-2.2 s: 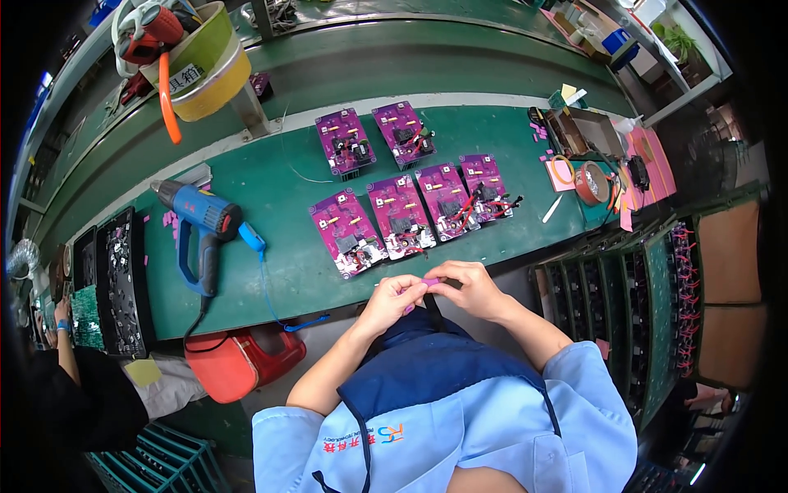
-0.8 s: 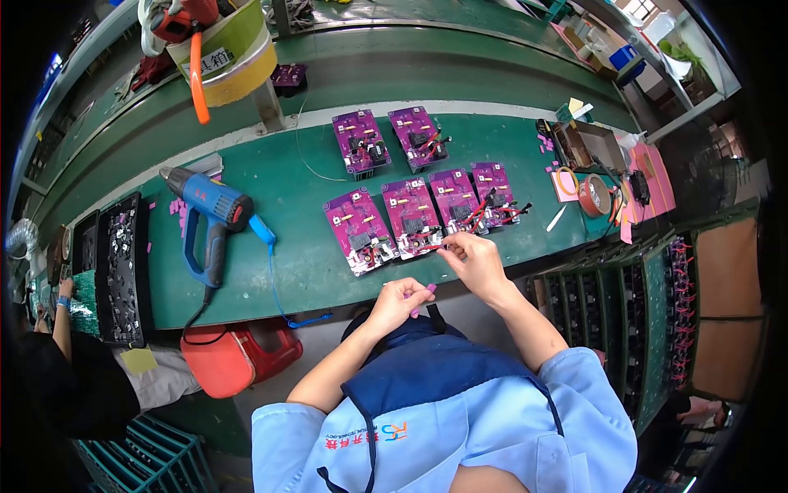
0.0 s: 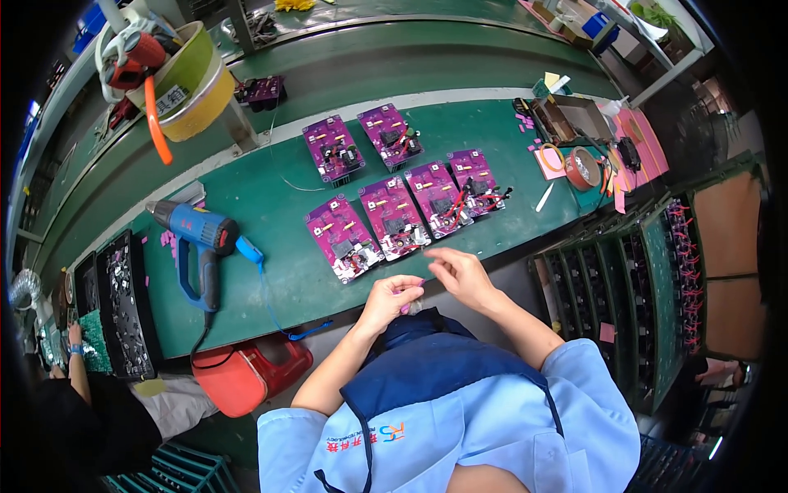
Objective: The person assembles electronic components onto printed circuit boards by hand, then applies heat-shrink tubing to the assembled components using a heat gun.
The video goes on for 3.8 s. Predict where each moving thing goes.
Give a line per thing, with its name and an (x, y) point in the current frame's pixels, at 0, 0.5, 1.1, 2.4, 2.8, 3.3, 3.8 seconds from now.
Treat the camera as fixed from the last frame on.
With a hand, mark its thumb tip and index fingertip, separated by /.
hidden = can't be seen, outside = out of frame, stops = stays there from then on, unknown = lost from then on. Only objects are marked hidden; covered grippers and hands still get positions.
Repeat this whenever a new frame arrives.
bunch of small pink sleeves: (405, 293) (444, 278) (441, 271) hidden (435, 250) (438, 248) (454, 259)
left hand: (423, 290)/(424, 283) (453, 281)/(451, 271) (460, 266)/(456, 258) (454, 245)/(453, 237) (453, 241)/(450, 236) (435, 224)/(446, 229) (457, 235)/(463, 242)
right hand: (430, 268)/(429, 255) (459, 278)/(457, 268) (494, 218)/(499, 216) (464, 195)/(464, 193) (457, 205)/(455, 196) (472, 223)/(467, 205) (492, 223)/(492, 223)

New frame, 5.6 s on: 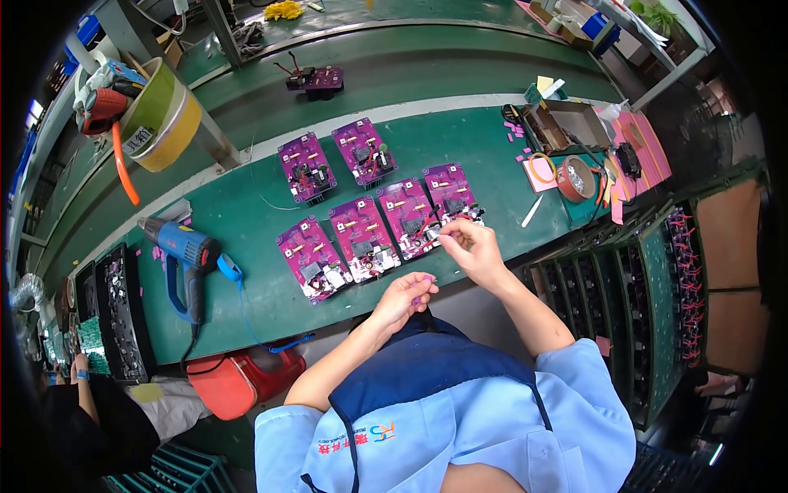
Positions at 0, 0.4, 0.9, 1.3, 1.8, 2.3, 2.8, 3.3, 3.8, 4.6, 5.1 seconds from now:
bunch of small pink sleeves: (425, 282) (425, 283) (423, 272) (452, 278) hidden hidden hidden hidden hidden hidden hidden
left hand: (428, 280)/(434, 280) (425, 282)/(433, 278) (419, 271)/(424, 270) (446, 274)/(449, 274) (469, 239)/(465, 221) (475, 216)/(476, 209) (479, 211)/(477, 205) (484, 195)/(486, 191) (483, 209)/(480, 204) (486, 218)/(484, 212) (475, 220)/(475, 213)
right hand: (438, 245)/(439, 232) (435, 252)/(436, 239) (436, 274)/(434, 258) (452, 284)/(451, 273) (487, 230)/(491, 226) (487, 216)/(489, 213) (482, 209)/(484, 208) (486, 195)/(484, 192) (498, 200)/(495, 196) (501, 205)/(500, 205) (488, 207)/(486, 210)

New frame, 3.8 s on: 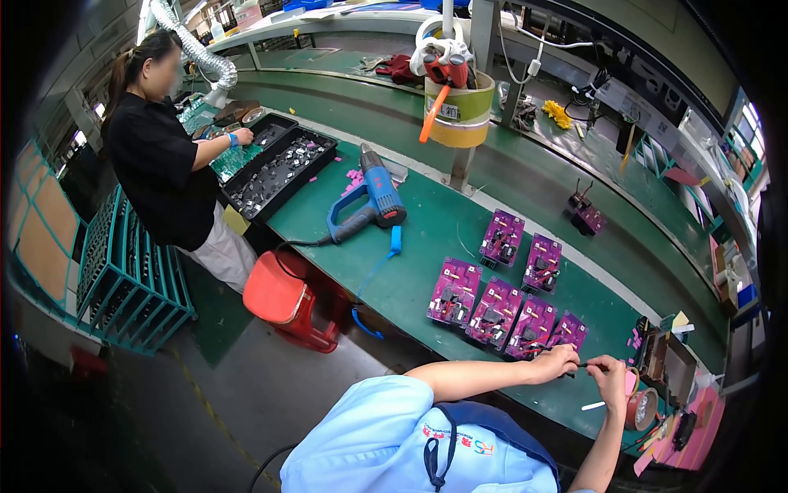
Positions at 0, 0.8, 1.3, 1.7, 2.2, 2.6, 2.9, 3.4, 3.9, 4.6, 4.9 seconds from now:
left hand: (574, 369)/(575, 365) (570, 377)/(573, 372) (564, 370)/(568, 366) (563, 372)/(567, 366) (531, 379)/(532, 376) (525, 387)/(530, 384) (532, 384)/(530, 390) (540, 379)/(538, 379) (554, 371)/(556, 363) (557, 377)/(560, 372) (553, 378)/(562, 368)
right hand: (589, 370)/(590, 366) (588, 375)/(587, 375) (580, 368)/(577, 369) (573, 374)/(578, 372) (554, 372)/(559, 364) (552, 368)/(552, 360) (540, 394)/(544, 386) (530, 396)/(535, 390) (571, 379)/(570, 379) (570, 379)/(573, 376) (561, 377)/(566, 373)

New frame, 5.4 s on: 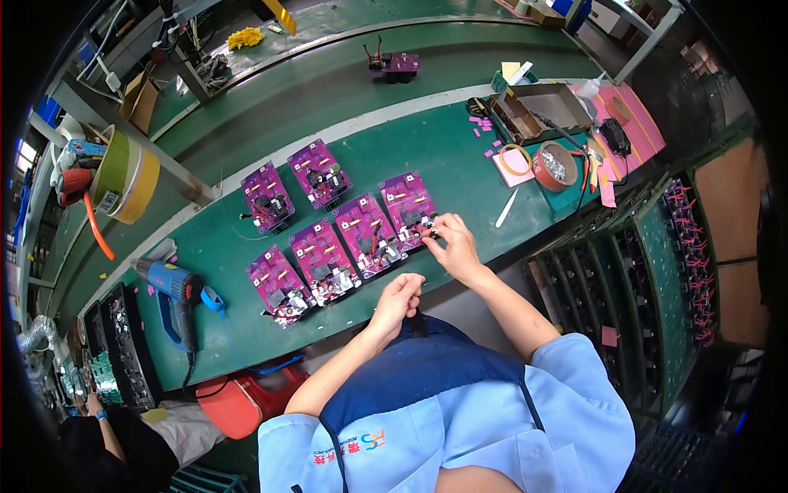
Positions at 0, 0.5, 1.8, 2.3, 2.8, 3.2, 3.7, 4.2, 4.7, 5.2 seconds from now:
purple circuit board with wires: (399, 65) (399, 65) (399, 65) (427, 54) (402, 76) (399, 120) (401, 139) stops
small pink sleeve: hidden hidden hidden hidden hidden hidden hidden (444, 179) (450, 184) (458, 190)
left hand: (417, 276)/(424, 281) (412, 295)/(418, 301) (424, 262)/(405, 240) (422, 284)/(412, 277) (394, 281)/(388, 283) (362, 161)/(368, 163) (419, 152)/(427, 154) (451, 190)/(449, 195) (451, 190)/(447, 200) (459, 189)/(457, 203)
right hand: (426, 246)/(430, 236) (440, 243)/(434, 237) (424, 135)/(426, 130) (402, 53)/(411, 46) (405, 65)/(407, 78) (407, 141)/(411, 145) (440, 147)/(434, 125) (454, 183)/(445, 169) (456, 185)/(451, 176) (465, 188)/(462, 183)

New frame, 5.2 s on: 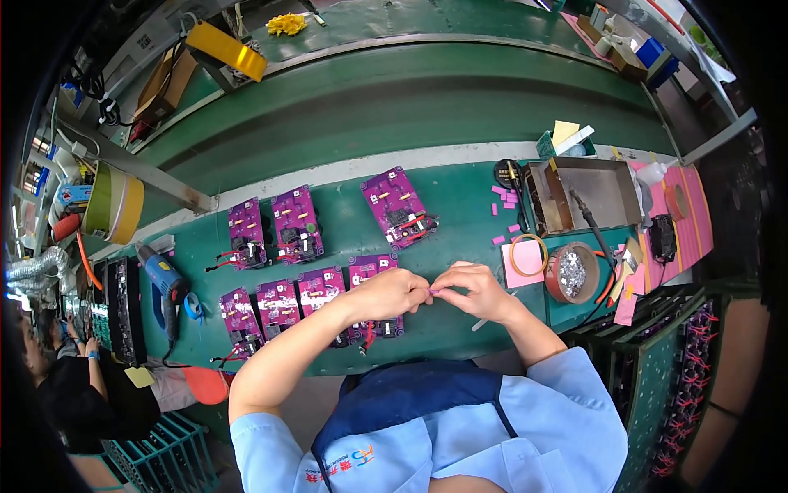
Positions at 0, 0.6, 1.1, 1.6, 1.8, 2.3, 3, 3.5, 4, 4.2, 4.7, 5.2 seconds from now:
small pink sleeve: (430, 295) (447, 217) (437, 216) (437, 220) (437, 220) hidden hidden hidden hidden hidden hidden hidden
small pink sleeve: hidden hidden hidden hidden hidden hidden hidden hidden (457, 211) (446, 213) (437, 219) (422, 210)
left hand: (429, 297)/(426, 306) (424, 222)/(423, 215) (422, 218)/(421, 213) (424, 222)/(421, 217) (424, 223)/(422, 215) (380, 215)/(384, 205) (393, 223)/(403, 223) (391, 225)/(402, 223) (400, 224)/(400, 219) (414, 226)/(412, 209) (423, 218)/(423, 211) (387, 203)/(392, 201)
right hand: (438, 296)/(435, 290) (455, 218)/(455, 215) (444, 216)/(442, 214) (445, 223)/(443, 216) (446, 220)/(446, 215) (479, 230)/(482, 227) (505, 145)/(508, 140) (488, 212)/(483, 203) (455, 216)/(452, 209) (447, 215)/(443, 205) (438, 212)/(435, 213) (422, 214)/(422, 206)

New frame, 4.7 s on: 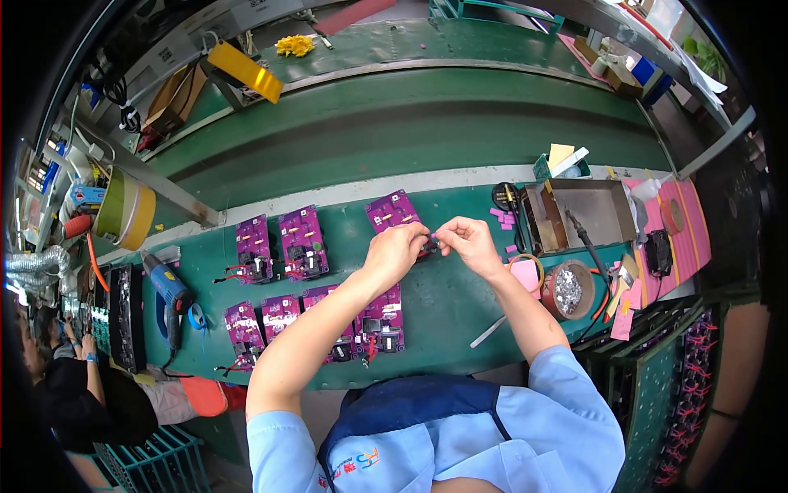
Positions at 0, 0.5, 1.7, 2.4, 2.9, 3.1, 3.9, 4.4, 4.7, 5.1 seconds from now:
purple circuit board with wires: (396, 221) (396, 221) (396, 221) (396, 221) (396, 221) (400, 228) (402, 225) (402, 220) (414, 217) (430, 220)
small pink sleeve: (437, 239) (423, 231) (449, 260) (436, 249) hidden hidden hidden hidden hidden hidden
left hand: (424, 239)/(424, 232) (390, 224)/(395, 223) (430, 259)/(428, 257) (431, 255)/(428, 248) (388, 245)/(382, 244) (391, 242)/(385, 242) (193, 367)/(191, 357) (195, 370)/(190, 360) (169, 337)/(167, 332) (167, 299)/(161, 293)
right hand: (438, 233)/(436, 233) (423, 234)/(423, 227) (446, 267)/(445, 255) (439, 252)/(442, 243) (423, 254)/(426, 243) (416, 263)/(418, 258) (404, 249)/(407, 221) (406, 247)/(411, 217) (425, 237)/(427, 213) (440, 244)/(447, 217)

